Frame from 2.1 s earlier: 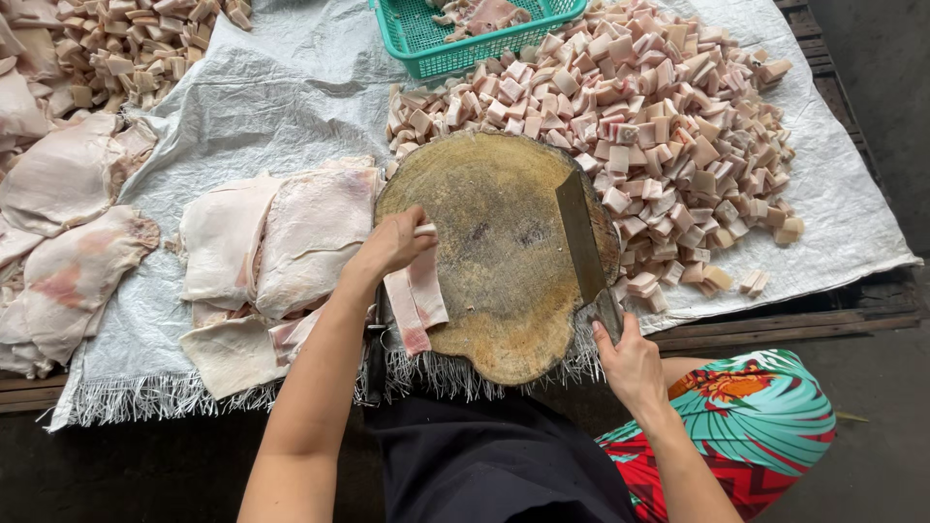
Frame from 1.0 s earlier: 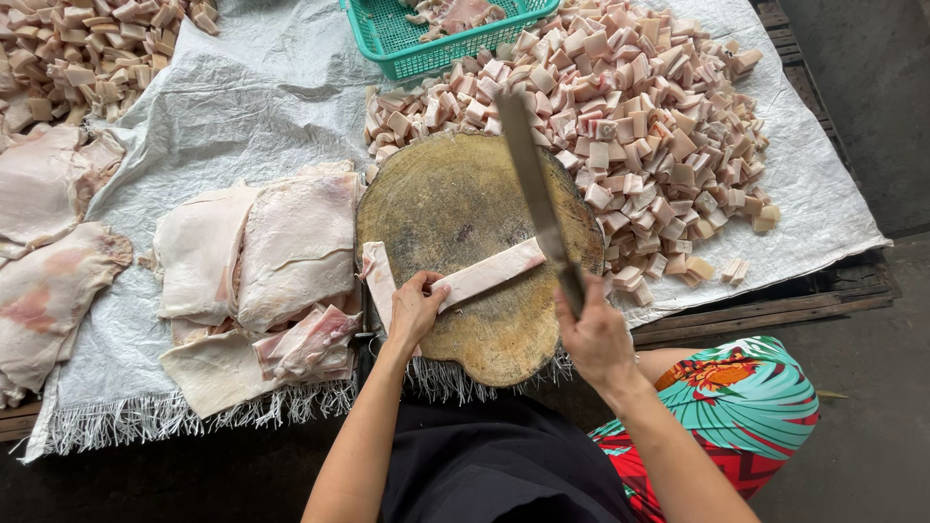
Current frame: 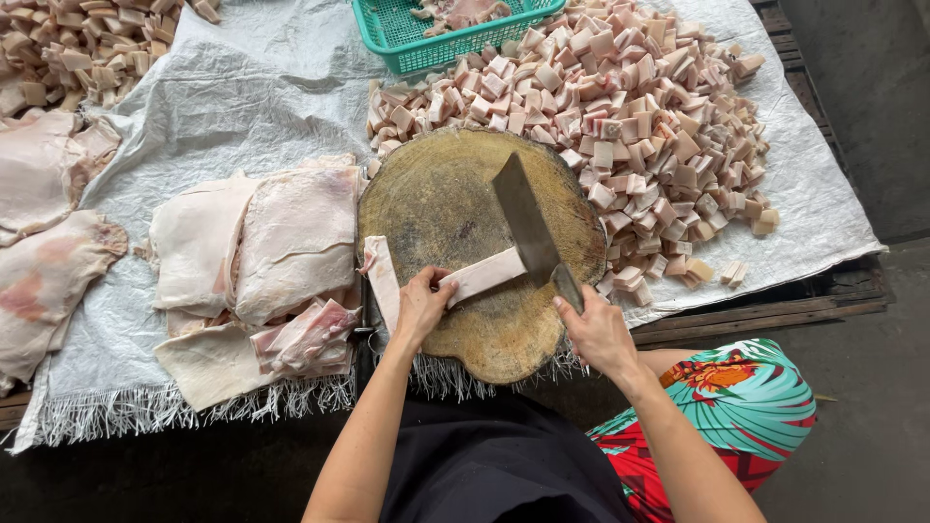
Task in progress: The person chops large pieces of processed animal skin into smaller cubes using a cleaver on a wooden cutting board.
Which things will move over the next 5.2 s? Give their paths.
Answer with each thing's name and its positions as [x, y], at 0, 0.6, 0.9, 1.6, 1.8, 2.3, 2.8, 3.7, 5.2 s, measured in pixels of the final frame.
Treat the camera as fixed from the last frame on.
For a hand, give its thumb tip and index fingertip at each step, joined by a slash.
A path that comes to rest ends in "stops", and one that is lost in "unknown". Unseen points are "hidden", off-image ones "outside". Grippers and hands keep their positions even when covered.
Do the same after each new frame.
steel cleaver: [530, 227] [516, 235] [535, 165] [528, 169] [493, 249] [510, 198] [491, 248] [596, 187] [547, 224]
handful of skin cubes: hidden hidden [504, 226] [504, 226] [504, 226] [504, 226] [504, 226] [553, 214] hidden
left hand: [454, 281]/[449, 275] [458, 280]/[454, 274] [468, 276]/[463, 272] [474, 273]/[469, 269] [475, 272]/[469, 269] [477, 271]/[475, 265] [476, 272]/[470, 268] [542, 212]/[525, 205] [378, 212]/[365, 191]
right hand: [558, 300]/[565, 307] [545, 306]/[561, 311] [563, 290]/[577, 286] [553, 294]/[568, 284] [522, 315]/[543, 311] [539, 301]/[553, 295] [524, 321]/[542, 327] [616, 269]/[617, 279] [570, 301]/[583, 298]

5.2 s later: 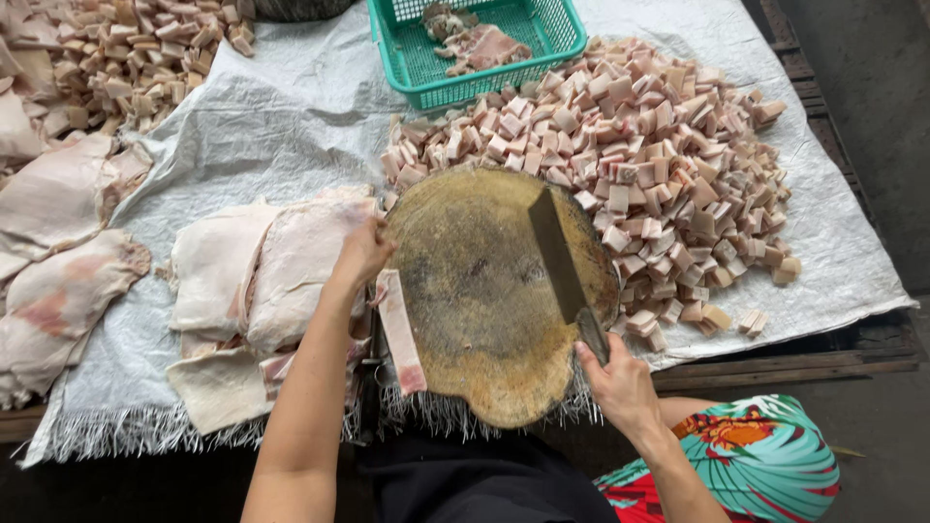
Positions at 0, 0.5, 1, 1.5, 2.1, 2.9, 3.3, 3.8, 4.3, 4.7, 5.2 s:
steel cleaver: [561, 266] [583, 285] [587, 285] [583, 285] [533, 262] [569, 200] [531, 268] [516, 280] [568, 200] [530, 274] [516, 284]
skin strip with pink end: [398, 330] [400, 333] [499, 281] [503, 306] [490, 313] [489, 300] [480, 305] [487, 305] [494, 303] [486, 306] [499, 302]
left hand: [395, 244]/[383, 223] [396, 291]/[381, 273] [483, 261]/[484, 255] [457, 299]/[451, 301] [449, 328]/[444, 320] [448, 311]/[449, 303] [441, 313]/[440, 303] [450, 311]/[449, 302] [468, 306]/[463, 302] [460, 307]/[458, 304] [473, 303]/[471, 297]
right hand: [582, 346]/[595, 342] [592, 360]/[609, 359] [593, 359]/[613, 362] [592, 361]/[609, 359] [553, 356]/[569, 345] [592, 343]/[609, 322] [562, 341]/[576, 341] [545, 351]/[563, 349] [582, 337]/[598, 331] [564, 348]/[576, 360] [541, 352]/[563, 345]

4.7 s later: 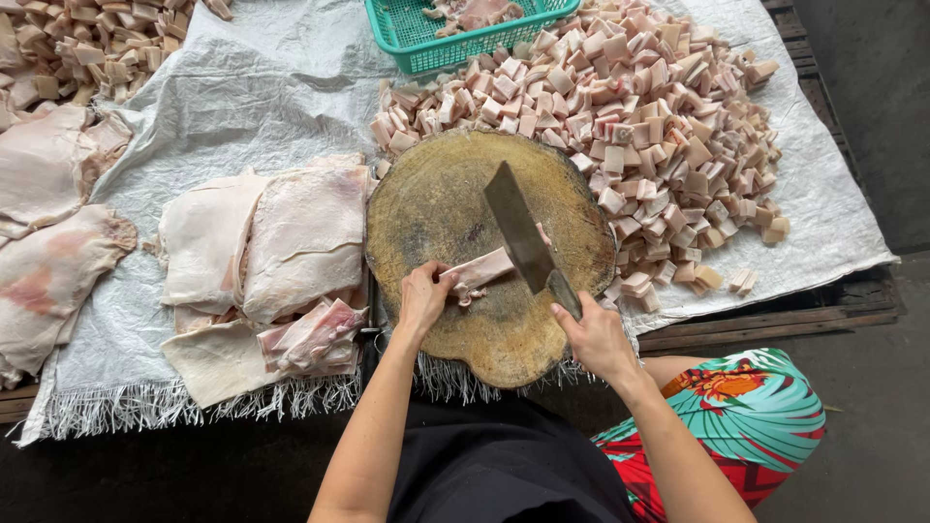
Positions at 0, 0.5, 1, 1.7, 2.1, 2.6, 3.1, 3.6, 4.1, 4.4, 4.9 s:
steel cleaver: [523, 235] [509, 247] [538, 171] [521, 187] [486, 250] [535, 233] [486, 244] [558, 235] [504, 288] [481, 233] [583, 231]
handful of skin cubes: [522, 223] [522, 223] [522, 223] [522, 223] [522, 223] [522, 223] [522, 223] [522, 223] [522, 223] [522, 223] [536, 238]
left hand: [453, 273]/[450, 271] [466, 269]/[464, 263] [473, 264]/[472, 261] [472, 265]/[473, 265] [474, 268]/[471, 270] [473, 271]/[471, 271] [470, 273]/[470, 273] [477, 272]/[466, 265] [473, 271]/[474, 265] [478, 271]/[477, 267] [469, 236]/[473, 222]
right hand: [557, 307]/[569, 319] [535, 312]/[556, 305] [565, 297]/[578, 288] [550, 306]/[563, 302] [519, 321]/[535, 321] [559, 321]/[566, 320] [521, 313]/[537, 320] [577, 322]/[585, 312] [538, 361]/[555, 351] [510, 301]/[529, 298] [589, 301]/[588, 310]

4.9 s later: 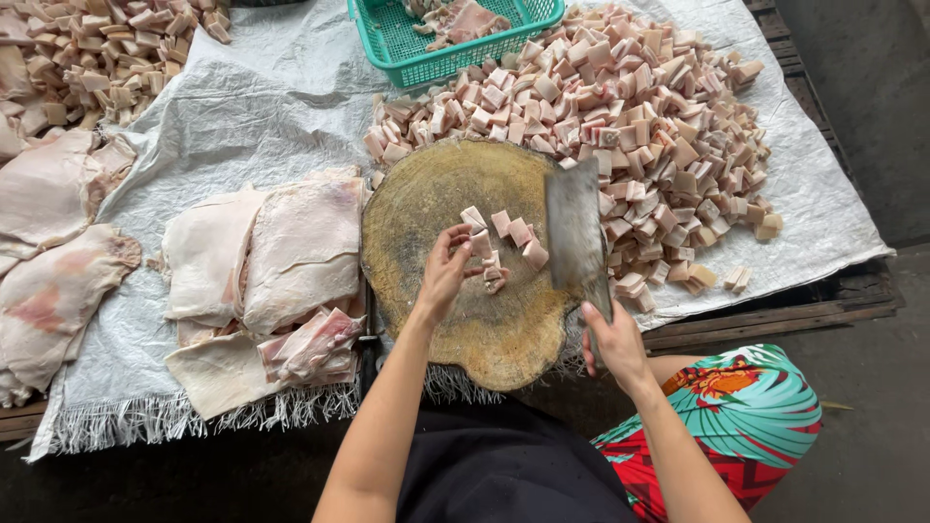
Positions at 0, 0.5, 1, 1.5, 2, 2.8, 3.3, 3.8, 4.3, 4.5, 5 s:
steel cleaver: [577, 235] [544, 267] [482, 235] [473, 183] [526, 242] [519, 248] [527, 245] [574, 242] [572, 244] [575, 245] [528, 274]
handful of skin cubes: [501, 244] [518, 222] [445, 152] [378, 87] hidden hidden hidden hidden hidden hidden hidden
large pale skin sheet: [302, 251] [302, 251] [302, 251] [302, 251] [302, 251] [294, 246] [297, 207] [439, 235] [473, 271] [476, 267] [468, 266]
left hand: [465, 243]/[469, 230] [525, 262]/[489, 221] [465, 219]/[437, 180] [402, 137]/[390, 108] [261, 253]/[244, 243] [267, 275]/[229, 262] [276, 189]/[263, 172] [332, 166]/[353, 159] [442, 285]/[460, 282] [466, 283]/[474, 286] [410, 248]/[390, 230]
right hand: [585, 305]/[585, 313] [559, 345]/[564, 346] [496, 309]/[503, 310] [496, 256]/[505, 259] [548, 317]/[560, 308] [537, 318]/[556, 305] [543, 319]/[558, 311] [584, 319]/[592, 313] [579, 319]/[593, 316] [582, 318]/[594, 314] [557, 347]/[574, 326]

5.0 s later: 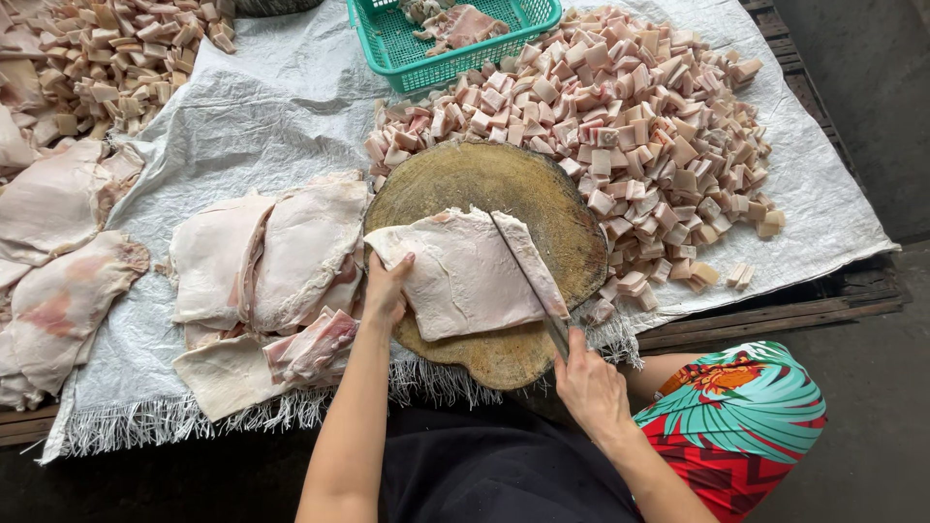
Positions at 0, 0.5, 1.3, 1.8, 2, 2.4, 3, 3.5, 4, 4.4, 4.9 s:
steel cleaver: [527, 282] [538, 209] [502, 217] [588, 215] [595, 237] [599, 239] [590, 239] [594, 237] [543, 281] [555, 270] [550, 271]
large pale skin sheet: [468, 275] [468, 280] [463, 284] [467, 277] [469, 277] [472, 282] [469, 281] [469, 277] [469, 284] [463, 290] [456, 292]
left hand: [412, 257]/[393, 240] [406, 272]/[363, 246] [499, 255]/[480, 214] [532, 248]/[514, 220] [544, 251]/[531, 232] [489, 279]/[485, 263] [498, 282]/[507, 258] [529, 222]/[531, 203] [488, 237]/[479, 233] [470, 277]/[487, 261] [451, 322]/[459, 312]
right hand: [558, 355]/[574, 333] [562, 303]/[576, 294] [522, 279]/[540, 277] [600, 293]/[611, 289] [604, 313]/[618, 304] [603, 312]/[621, 300] [596, 314]/[618, 303] [598, 310]/[612, 305] [572, 352]/[586, 334] [574, 345]/[583, 342] [567, 349]/[582, 341]

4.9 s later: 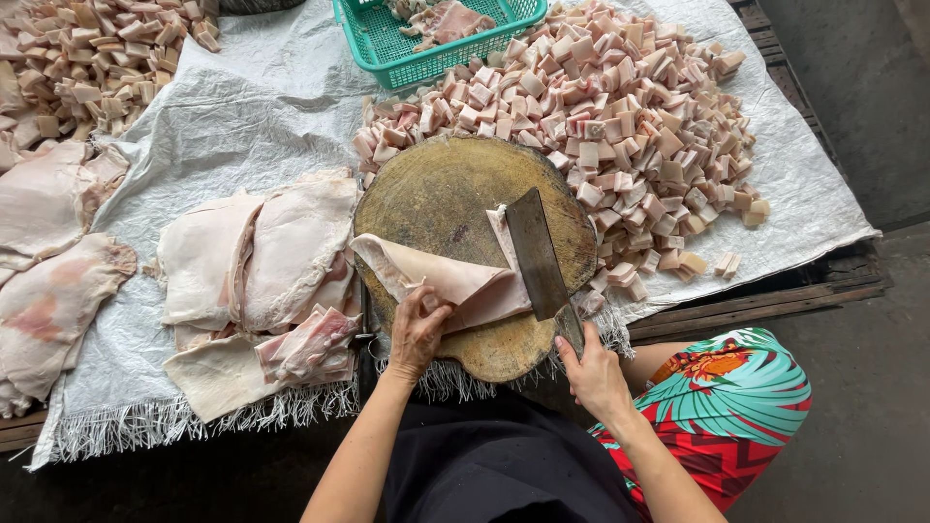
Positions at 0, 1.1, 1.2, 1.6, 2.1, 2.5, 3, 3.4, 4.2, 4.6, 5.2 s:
steel cleaver: [539, 263] [539, 263] [538, 262] [530, 264] [526, 257] [532, 268] [545, 200] [527, 244] [579, 240] [574, 241] [528, 245]
ragged-edged skin strip: [500, 232] [500, 232] [500, 232] [500, 232] [500, 232] [500, 232] [500, 232] [500, 232] [558, 261] [401, 381] [284, 348]
left hand: [442, 316]/[450, 306] [451, 349]/[465, 345] [452, 345]/[463, 341] [478, 286]/[478, 237] [448, 289]/[468, 273] [432, 309]/[451, 293] [430, 303]/[458, 288] [444, 267]/[455, 250] [505, 259]/[511, 241] [380, 284]/[373, 271] [263, 359]/[256, 354]
right hand: [558, 340]/[572, 331] [557, 341]/[574, 333] [557, 341]/[574, 331] [558, 338]/[569, 323] [548, 342]/[569, 328] [567, 336]/[574, 329] [574, 309]/[589, 288] [560, 316]/[571, 310] [587, 314]/[603, 315] [585, 312]/[598, 312] [549, 316]/[566, 305]

